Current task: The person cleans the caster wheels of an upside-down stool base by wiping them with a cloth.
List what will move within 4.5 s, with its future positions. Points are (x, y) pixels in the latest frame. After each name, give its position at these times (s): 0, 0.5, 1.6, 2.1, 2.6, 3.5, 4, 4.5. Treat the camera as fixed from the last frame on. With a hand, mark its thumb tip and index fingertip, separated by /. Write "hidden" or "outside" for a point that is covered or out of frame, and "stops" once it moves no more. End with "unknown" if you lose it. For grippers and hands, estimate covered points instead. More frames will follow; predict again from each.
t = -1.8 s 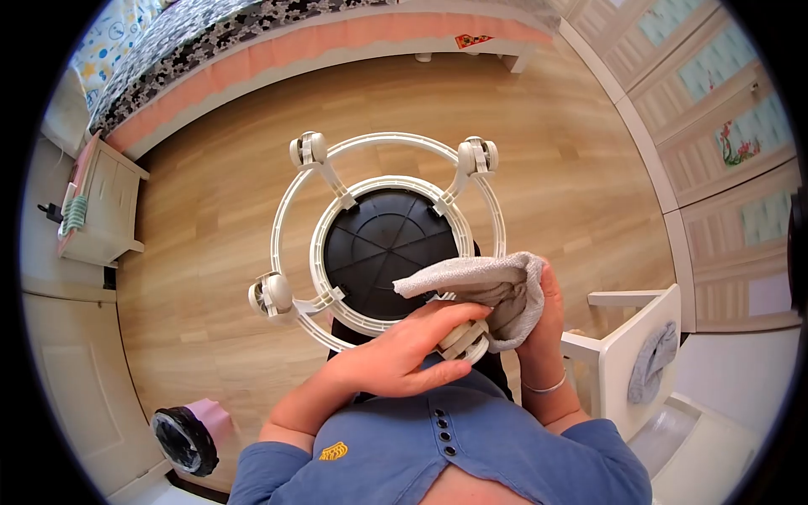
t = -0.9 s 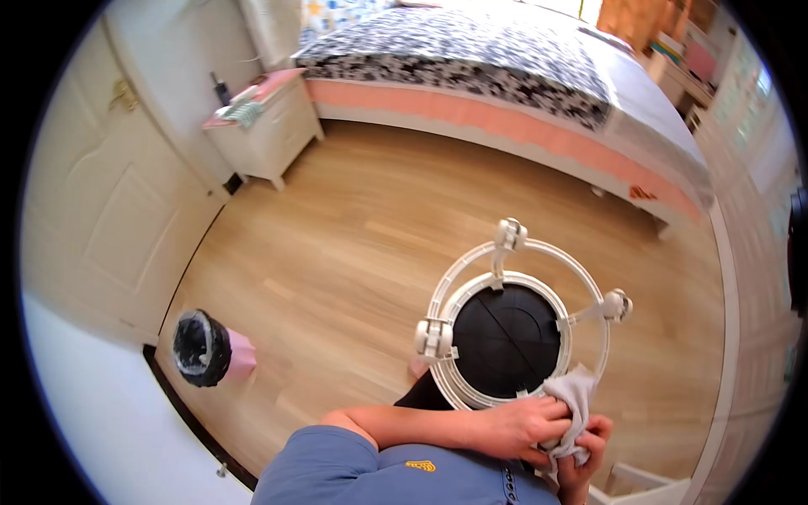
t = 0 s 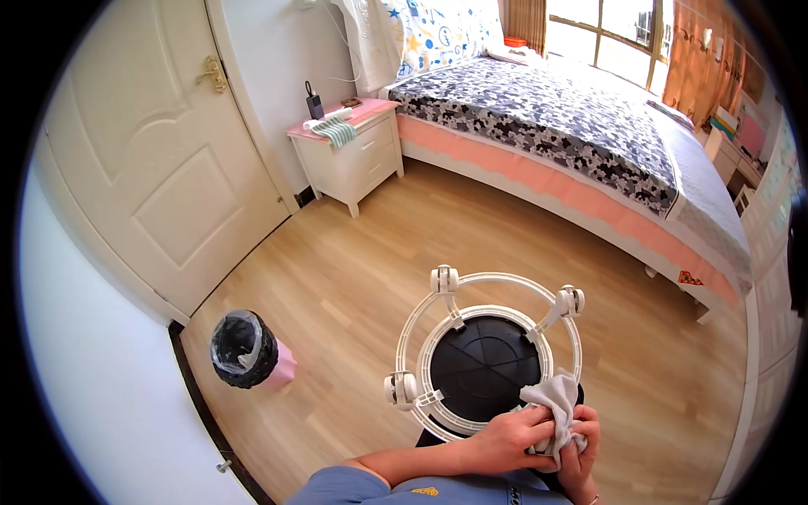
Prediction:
white wheeled stool with black seat: (486, 362) (475, 358) (541, 215) (549, 149) (450, 38) outside outside outside
light grey cleaning cloth: (557, 410) (547, 401) (588, 213) (596, 147) (515, 20) outside outside outside
left hand: (552, 463)/(560, 429) (539, 459)/(552, 418) (588, 237)/(587, 205) (602, 163)/(593, 142) (530, 45)/(509, 54) outside outside outside
right hand: (562, 439)/(569, 430) (544, 444)/(559, 426) (598, 210)/(595, 206) (605, 138)/(602, 146) (505, 23)/(494, 21) outside outside outside

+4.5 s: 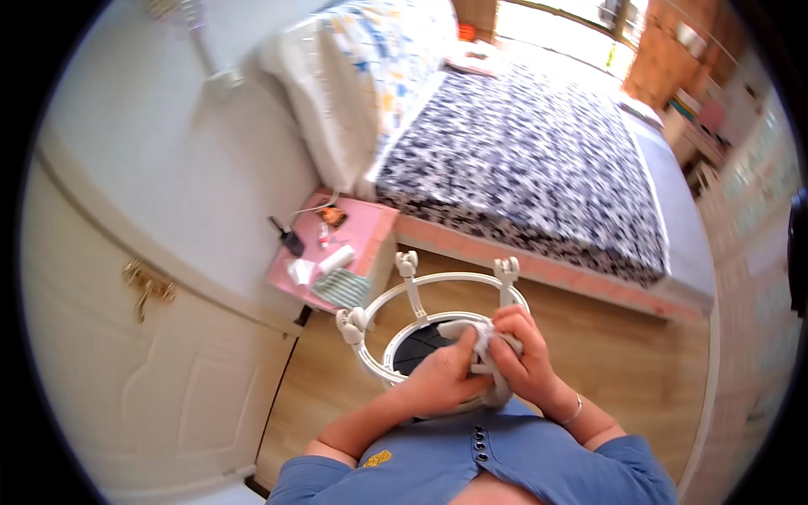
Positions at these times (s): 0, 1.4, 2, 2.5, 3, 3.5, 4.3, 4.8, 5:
white wheeled stool with black seat: (429, 337) (636, 266) (636, 232) (645, 235) (651, 230) (630, 203) (594, 190) (615, 201) (630, 214)
light grey cleaning cloth: (485, 347) (668, 295) (659, 271) (665, 267) (672, 263) (662, 239) (628, 228) (645, 238) (655, 249)
left hand: (493, 380)/(481, 343) (657, 310)/(655, 284) (647, 274)/(655, 260) (644, 275)/(654, 266) (654, 271)/(660, 264) (644, 252)/(648, 238) (613, 238)/(619, 224) (630, 254)/(634, 236) (636, 261)/(644, 245)
right hand: (489, 344)/(491, 332) (676, 293)/(671, 280) (672, 258)/(661, 254) (671, 257)/(665, 260) (675, 258)/(672, 259) (667, 241)/(663, 234) (636, 219)/(629, 221) (652, 240)/(647, 230) (663, 232)/(652, 235)

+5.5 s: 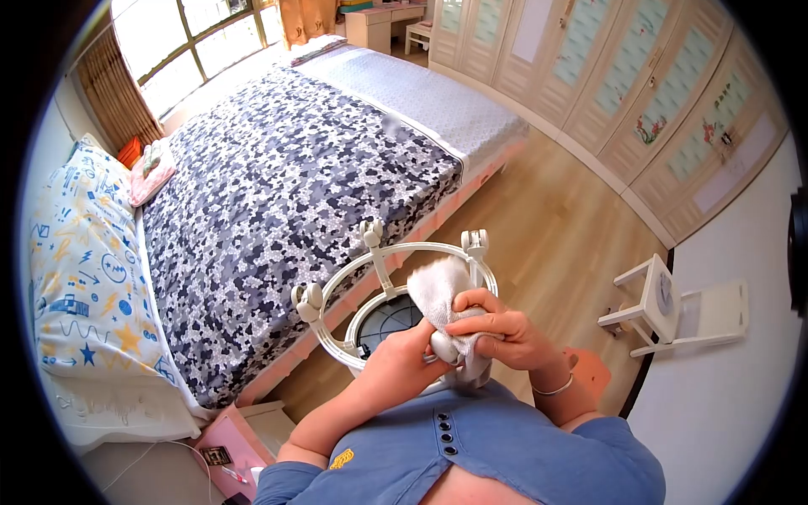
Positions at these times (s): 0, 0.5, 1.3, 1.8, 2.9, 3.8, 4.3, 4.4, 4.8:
white wheeled stool with black seat: (395, 316) (413, 306) (413, 299) (407, 299) (398, 295) (396, 299) stops
light grey cleaning cloth: (449, 303) (482, 322) (478, 326) (468, 334) (472, 325) (480, 314) (461, 319) (464, 323) (469, 307)
left hand: (453, 361)/(442, 328) (463, 361)/(460, 318) (452, 362)/(454, 321) (452, 366)/(447, 332) (445, 354)/(441, 311) (449, 348)/(439, 304) (447, 342)/(440, 303) (449, 344)/(442, 305) (450, 347)/(444, 305)
right hand: (475, 343)/(450, 328) (490, 279)/(465, 289) (475, 289)/(456, 296) (460, 319)/(449, 314) (472, 309)/(454, 295) (508, 288)/(485, 281) (462, 296)/(451, 293) (470, 298)/(457, 295) (466, 329)/(465, 303)

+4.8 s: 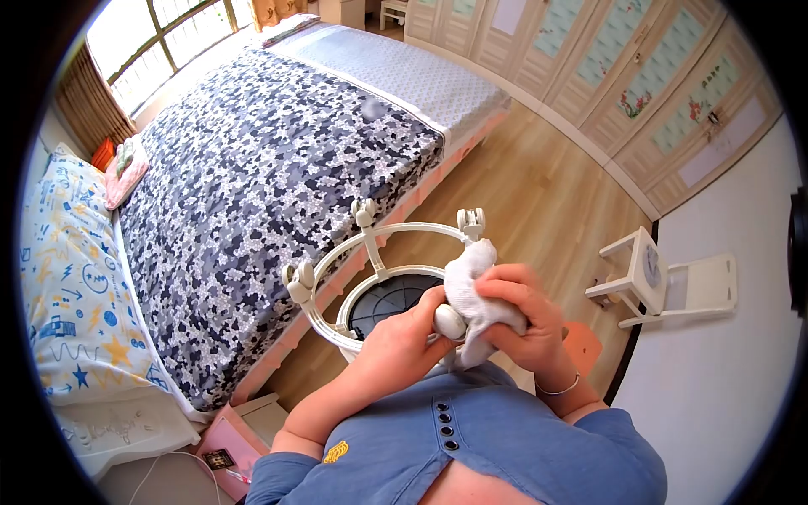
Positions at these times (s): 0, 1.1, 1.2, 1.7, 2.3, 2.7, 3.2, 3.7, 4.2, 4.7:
white wheeled stool with black seat: (393, 299) (407, 305) (407, 304) (424, 310) (581, 267) (629, 258) (634, 195) (628, 173) (634, 181) (633, 220)
light grey cleaning cloth: (477, 300) (490, 336) (489, 339) (489, 352) (606, 311) (647, 290) (652, 218) (646, 192) (653, 191) (651, 220)
left hand: (454, 341)/(444, 295) (464, 361)/(451, 314) (468, 368)/(453, 317) (475, 371)/(457, 318) (585, 325)/(581, 279) (631, 301)/(627, 266) (642, 227)/(634, 204) (640, 196)/(629, 180) (651, 199)/(637, 186) (649, 229)/(632, 220)
right hand: (475, 324)/(473, 297) (486, 323)/(471, 299) (480, 331)/(466, 312) (491, 315)/(474, 312) (606, 281)/(593, 280) (649, 267)/(640, 268) (651, 202)/(644, 204) (643, 177)/(637, 182) (643, 176)/(643, 184) (640, 205)/(636, 213)

